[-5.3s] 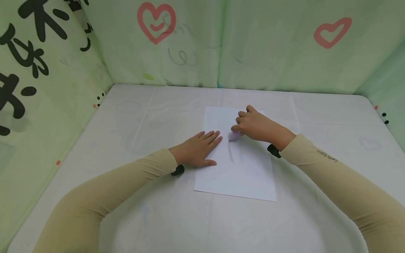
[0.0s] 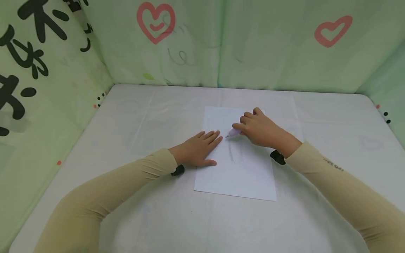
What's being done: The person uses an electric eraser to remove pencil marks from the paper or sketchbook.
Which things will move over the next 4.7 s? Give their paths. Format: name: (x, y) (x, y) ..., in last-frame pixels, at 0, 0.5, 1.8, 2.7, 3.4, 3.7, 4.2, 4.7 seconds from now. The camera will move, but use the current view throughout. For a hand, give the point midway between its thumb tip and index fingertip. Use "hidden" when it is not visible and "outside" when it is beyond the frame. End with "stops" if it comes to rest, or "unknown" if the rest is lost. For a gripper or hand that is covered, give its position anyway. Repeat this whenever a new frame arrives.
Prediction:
purple electric eraser: (234, 132) (236, 136) (237, 140) stops

